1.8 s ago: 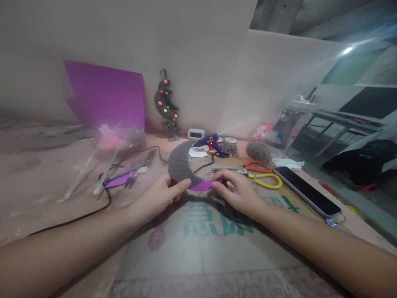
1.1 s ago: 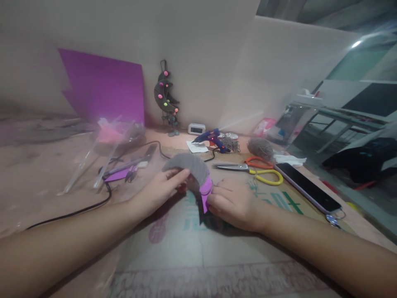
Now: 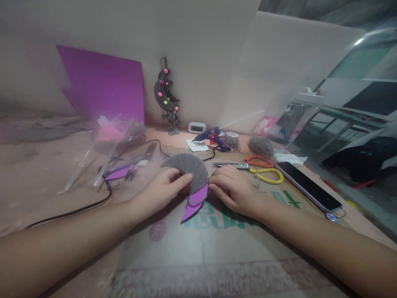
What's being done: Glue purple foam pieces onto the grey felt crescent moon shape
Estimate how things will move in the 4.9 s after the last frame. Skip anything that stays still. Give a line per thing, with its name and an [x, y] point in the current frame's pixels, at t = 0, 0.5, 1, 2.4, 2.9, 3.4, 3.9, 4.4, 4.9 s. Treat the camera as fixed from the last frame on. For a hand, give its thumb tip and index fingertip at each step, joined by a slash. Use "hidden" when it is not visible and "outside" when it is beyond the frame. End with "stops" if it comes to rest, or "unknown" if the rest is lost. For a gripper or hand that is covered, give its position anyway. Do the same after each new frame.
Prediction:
grey yarn strand: [210, 185] [210, 177] [215, 173] [223, 172] [220, 170] [220, 173] [219, 171] [217, 169] [240, 203]
right hand: [211, 187]/[207, 187] [215, 181]/[207, 177] [222, 172]/[212, 169] [225, 167]/[226, 177] [222, 168]/[217, 168] [220, 173]/[219, 171] [218, 169]/[216, 174] [218, 169]/[216, 172] [234, 151]/[231, 144]

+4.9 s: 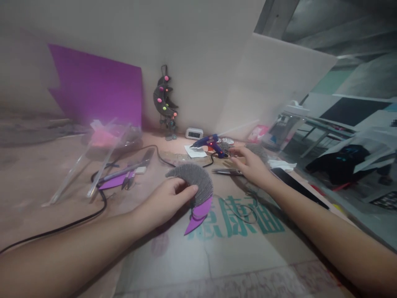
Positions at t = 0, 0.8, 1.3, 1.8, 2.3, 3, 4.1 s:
grey yarn-wrapped purple crescent moon: [198, 177] [200, 181] [202, 182] [195, 172] [189, 167] stops
blue hot glue gun: [211, 142] [213, 137] [199, 143] [247, 132] [238, 187] [233, 200] [233, 200]
left hand: [200, 186]/[191, 200] [201, 189]/[195, 202] [203, 190]/[193, 204] [194, 178]/[187, 194] [192, 175]/[185, 188] [193, 176]/[189, 190] [193, 177]/[189, 194]
right hand: [233, 159]/[229, 152] [213, 146]/[212, 145] [201, 152]/[201, 149] [232, 143]/[228, 146] [232, 194]/[229, 197] [225, 207]/[235, 207] [225, 206]/[234, 207]

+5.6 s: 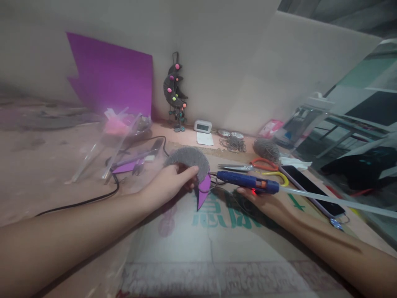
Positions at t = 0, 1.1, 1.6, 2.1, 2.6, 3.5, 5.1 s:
grey yarn-wrapped purple crescent moon: [195, 159] [199, 161] [199, 161] [198, 160] [198, 159] [198, 162] [203, 169]
blue hot glue gun: [247, 181] [263, 158] [223, 134] stops
grey yarn strand: [242, 207] [242, 207] [242, 207] [242, 207] [220, 187] [220, 184] [223, 175]
left hand: [199, 167]/[195, 182] [200, 167]/[195, 182] [200, 168]/[193, 184] [199, 166]/[195, 181] [199, 165]/[195, 181] [199, 169]/[194, 186] [205, 178]/[194, 194]
right hand: [236, 186]/[243, 190] [255, 165]/[248, 166] [222, 140]/[224, 142] [230, 149]/[230, 138] [215, 190]/[207, 183] [218, 184]/[222, 190] [225, 171]/[222, 166]

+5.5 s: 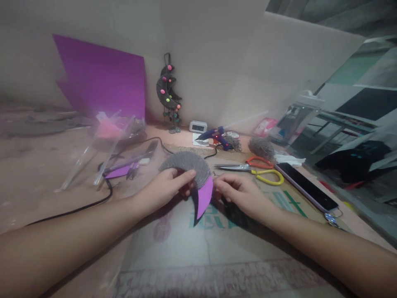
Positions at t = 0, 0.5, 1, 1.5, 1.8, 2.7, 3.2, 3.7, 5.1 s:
right hand: [214, 183]/[215, 194] [210, 186]/[212, 193] [210, 188]/[215, 196] [211, 185]/[217, 196] [221, 170]/[215, 182] [219, 174]/[221, 179] [224, 180]/[220, 176] [224, 180]/[219, 178] [220, 178]/[217, 184]

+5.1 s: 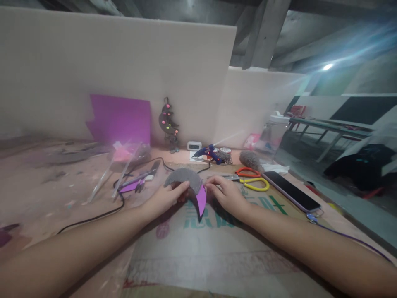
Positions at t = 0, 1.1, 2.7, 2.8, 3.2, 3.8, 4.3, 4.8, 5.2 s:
grey yarn strand: [207, 185] [225, 199] [225, 199] [225, 199] [225, 199] [205, 182] [200, 190] [201, 187] [201, 186]
left hand: [190, 181]/[186, 195] [188, 181]/[184, 196] [191, 183]/[187, 198] [191, 183]/[187, 198] [191, 184]/[187, 198] [188, 181]/[184, 194] [187, 180]/[184, 195] [193, 187]/[188, 198] [194, 190]/[187, 199]

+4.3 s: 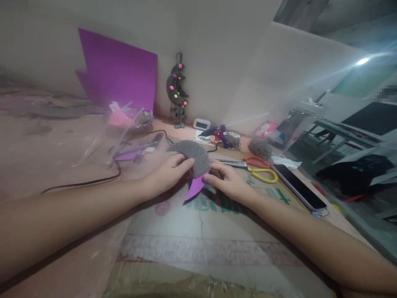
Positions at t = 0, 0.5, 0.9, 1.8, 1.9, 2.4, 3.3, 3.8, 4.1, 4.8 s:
left hand: [196, 159]/[190, 175] [202, 168]/[194, 179] [203, 171]/[192, 179] [201, 166]/[191, 178] [201, 165]/[191, 177] [201, 167]/[195, 177] [200, 168]/[199, 174] stops
right hand: [203, 176]/[200, 178] [205, 170]/[204, 174] [205, 170]/[205, 176] [207, 166]/[207, 173] [208, 166]/[207, 173] stops

